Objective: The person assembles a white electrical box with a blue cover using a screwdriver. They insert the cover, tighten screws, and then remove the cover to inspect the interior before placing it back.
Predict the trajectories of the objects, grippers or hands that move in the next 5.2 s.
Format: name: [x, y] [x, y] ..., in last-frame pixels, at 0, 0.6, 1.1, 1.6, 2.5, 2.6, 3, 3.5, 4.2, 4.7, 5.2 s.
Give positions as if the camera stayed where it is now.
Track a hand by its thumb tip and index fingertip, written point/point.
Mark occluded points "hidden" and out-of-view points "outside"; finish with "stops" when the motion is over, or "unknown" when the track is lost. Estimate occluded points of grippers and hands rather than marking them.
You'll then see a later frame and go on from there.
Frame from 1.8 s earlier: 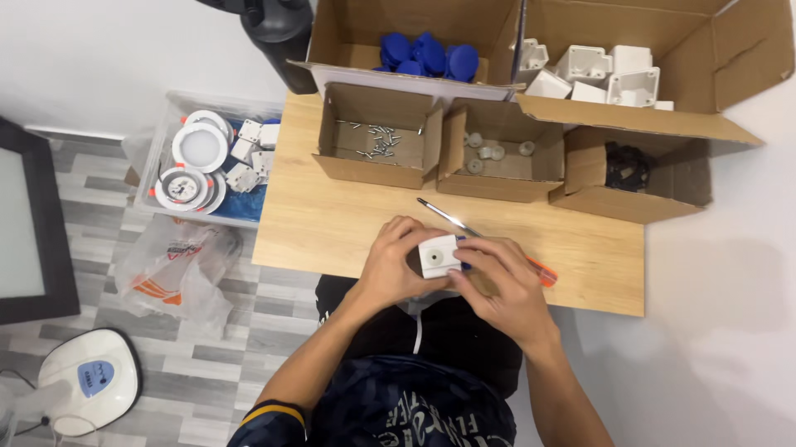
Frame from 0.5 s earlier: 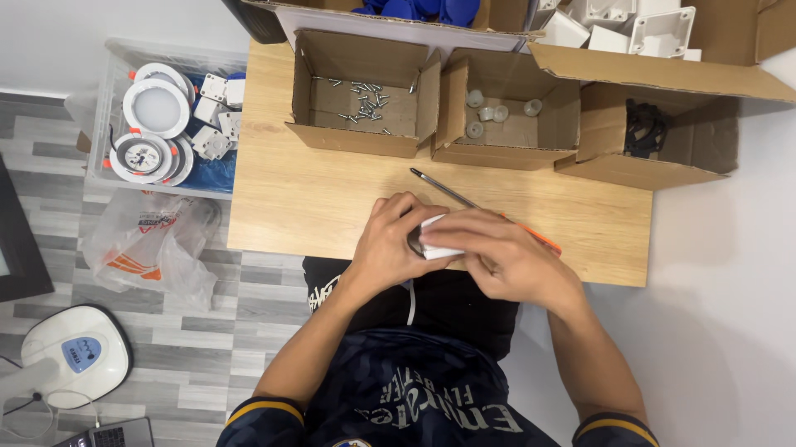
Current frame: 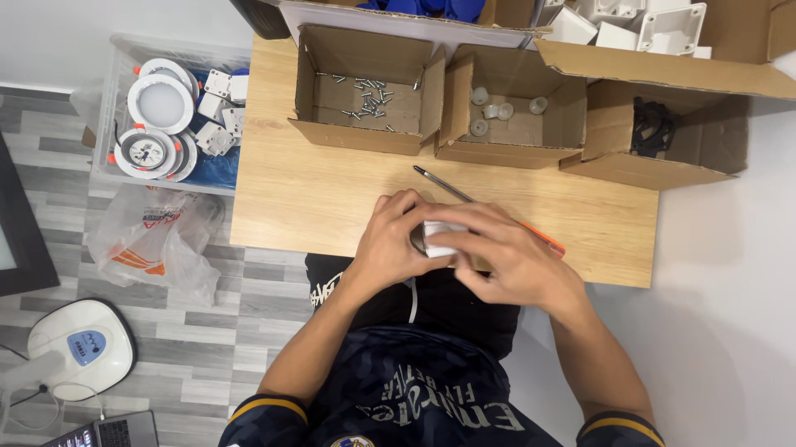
orange-handled screwdriver: [489, 210] [489, 210] [489, 210] [489, 210] [489, 210] [489, 210] [489, 210] [489, 210] [507, 222] [554, 232] [576, 266]
translucent white threaded plug: hidden hidden [439, 236] [442, 234] [445, 235] [446, 234] [460, 214] [477, 214] hidden hidden hidden
left hand: [452, 251]/[445, 215] [449, 253]/[450, 211] [457, 254]/[452, 211] [457, 256]/[453, 211] [453, 253]/[446, 214] [457, 254]/[447, 214] [458, 234]/[458, 203] [491, 221]/[492, 203] [492, 107]/[517, 81] [477, 241]/[475, 206] [472, 253]/[472, 214]
right hand: [456, 252]/[431, 245] [442, 249]/[429, 244] [455, 239]/[440, 229] [467, 231]/[456, 223] [428, 246]/[449, 230] [428, 241]/[447, 231] [453, 230]/[461, 212] [480, 217]/[500, 215] [517, 244]/[537, 229] [591, 253]/[610, 249] [642, 281]/[654, 275]

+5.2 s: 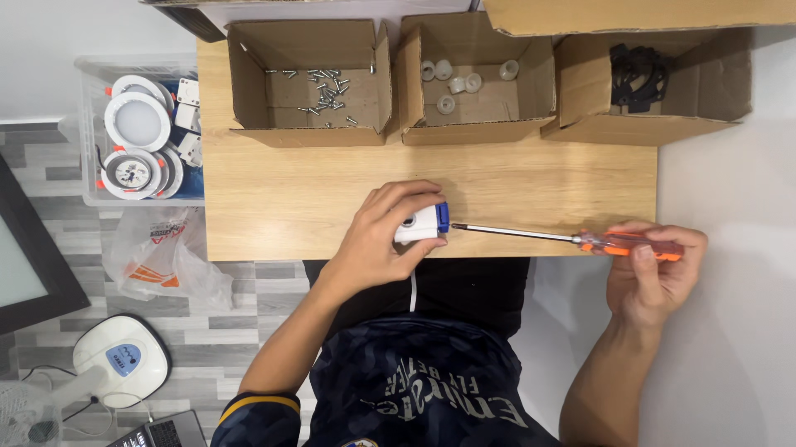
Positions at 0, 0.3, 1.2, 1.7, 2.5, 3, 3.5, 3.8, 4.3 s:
orange-handled screwdriver: [567, 238] [554, 240] [543, 240] [538, 240] [537, 242] [544, 241] stops
right hand: [641, 246]/[655, 239] [623, 243]/[639, 236] [602, 249]/[612, 238] [588, 255]/[581, 219] [600, 249]/[583, 224] [589, 259]/[614, 242] [596, 253]/[605, 240] [578, 270]/[594, 221] [593, 260]/[613, 249]

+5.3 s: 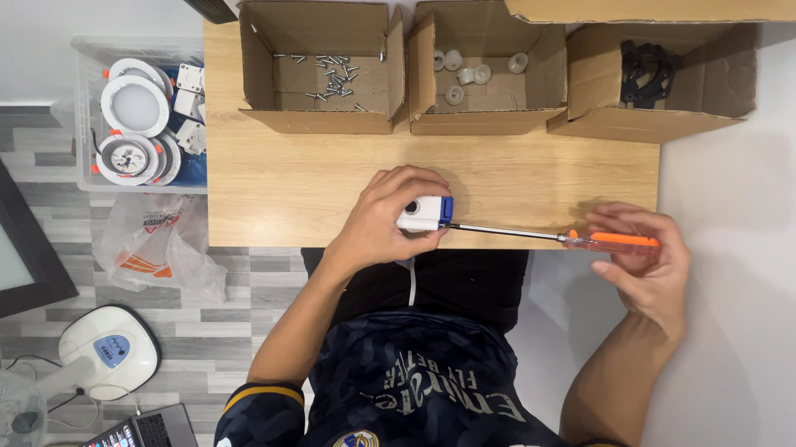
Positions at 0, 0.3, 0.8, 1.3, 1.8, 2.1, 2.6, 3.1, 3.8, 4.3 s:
white electrical box with blue cover: [425, 212] [424, 214] [423, 214] [424, 213] [412, 205] [409, 215] [404, 229] [404, 229] [407, 225] [406, 221]
orange-handled screwdriver: [553, 236] [551, 239] [551, 237] [550, 236] [559, 235] [556, 223] [562, 249] [568, 256] [565, 216] [545, 216]
left hand: [444, 228]/[448, 196] [442, 230]/[447, 199] [444, 231]/[447, 199] [443, 227]/[447, 199] [438, 231]/[435, 186] [440, 241]/[441, 219] [395, 209]/[405, 204] [374, 105]/[382, 79] [434, 236]/[440, 195] [435, 230]/[435, 198]
right hand: [595, 269]/[625, 220] [607, 240]/[601, 236] [619, 250]/[608, 212] [602, 272]/[610, 223] [606, 260]/[627, 252] [605, 251]/[626, 245] [610, 282]/[632, 280] [621, 290]/[642, 277] [639, 239]/[647, 229] [614, 231]/[620, 222]

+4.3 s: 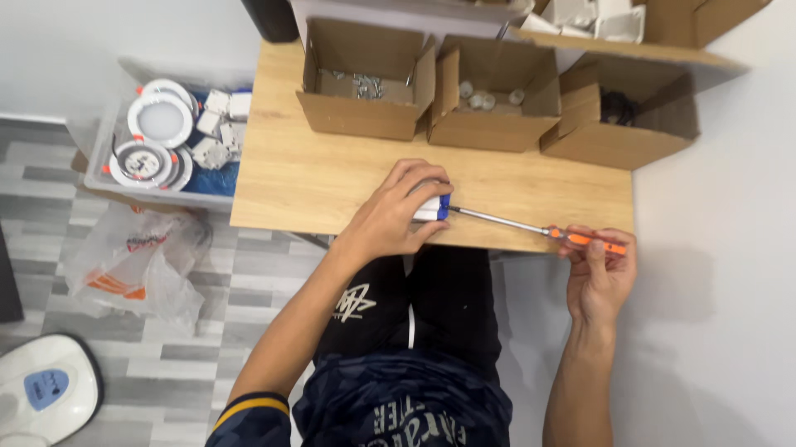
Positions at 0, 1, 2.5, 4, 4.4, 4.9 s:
right hand: [598, 240]/[602, 235] [590, 234]/[589, 243] [579, 228]/[568, 232] [572, 231]/[568, 221] [585, 217]/[570, 211] [563, 244]/[581, 224]

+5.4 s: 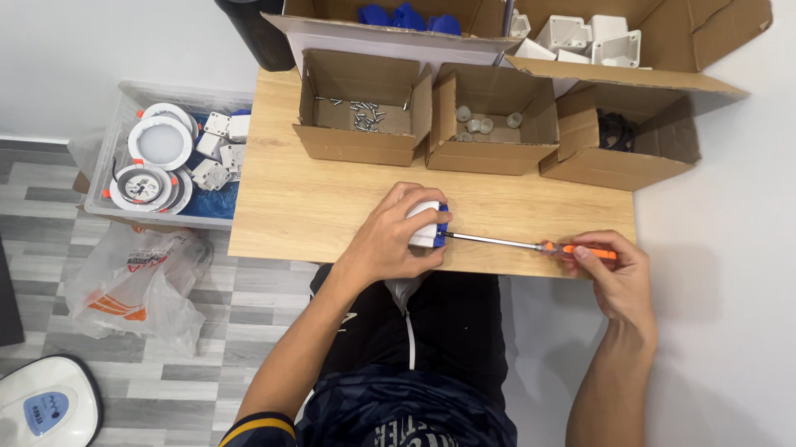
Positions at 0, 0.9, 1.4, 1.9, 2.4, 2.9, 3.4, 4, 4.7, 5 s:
orange-handled screwdriver: [531, 246] [539, 246] [537, 249] [534, 251] [532, 250] [542, 242] [538, 224] [533, 215] [514, 218] [525, 216]
small metal screw: hidden hidden hidden [442, 234] [443, 232] [444, 231] [449, 211] hidden hidden hidden
left hand: [443, 245]/[449, 221] [442, 245]/[449, 221] [443, 247]/[447, 223] [443, 245]/[446, 222] [443, 249]/[447, 223] [448, 243]/[451, 216] [445, 226]/[447, 206] [395, 148]/[399, 145] [440, 239]/[425, 187] [439, 241]/[431, 193]
right hand: [575, 249]/[576, 237] [575, 268]/[592, 253] [573, 264]/[578, 251] [581, 256]/[568, 254] [585, 252]/[565, 248] [591, 257]/[594, 249] [595, 233]/[594, 226] [583, 227]/[584, 218] [538, 242]/[552, 227] [565, 232]/[572, 217]

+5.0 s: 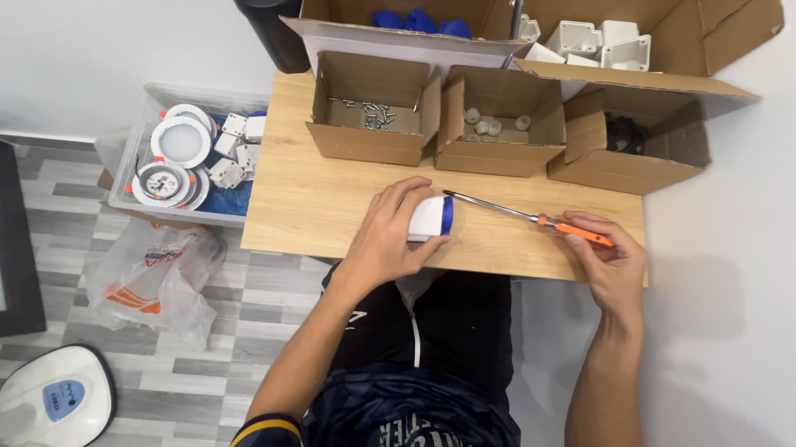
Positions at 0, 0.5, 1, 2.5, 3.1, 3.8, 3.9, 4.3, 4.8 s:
orange-handled screwdriver: [530, 217] [554, 265] [540, 262] [535, 264] [531, 270] [538, 251] [539, 249] [534, 245] [541, 249]
left hand: [443, 239]/[436, 191] [451, 246]/[430, 233] [448, 242]/[447, 229] [444, 244]/[452, 233] stops
right hand: [569, 234]/[577, 220] [615, 279]/[613, 275] [600, 270]/[597, 268] [597, 254]/[582, 292] [577, 264]/[574, 313] [577, 266]/[578, 247] [578, 265]/[585, 248] [591, 238]/[570, 233] [577, 264]/[588, 257]

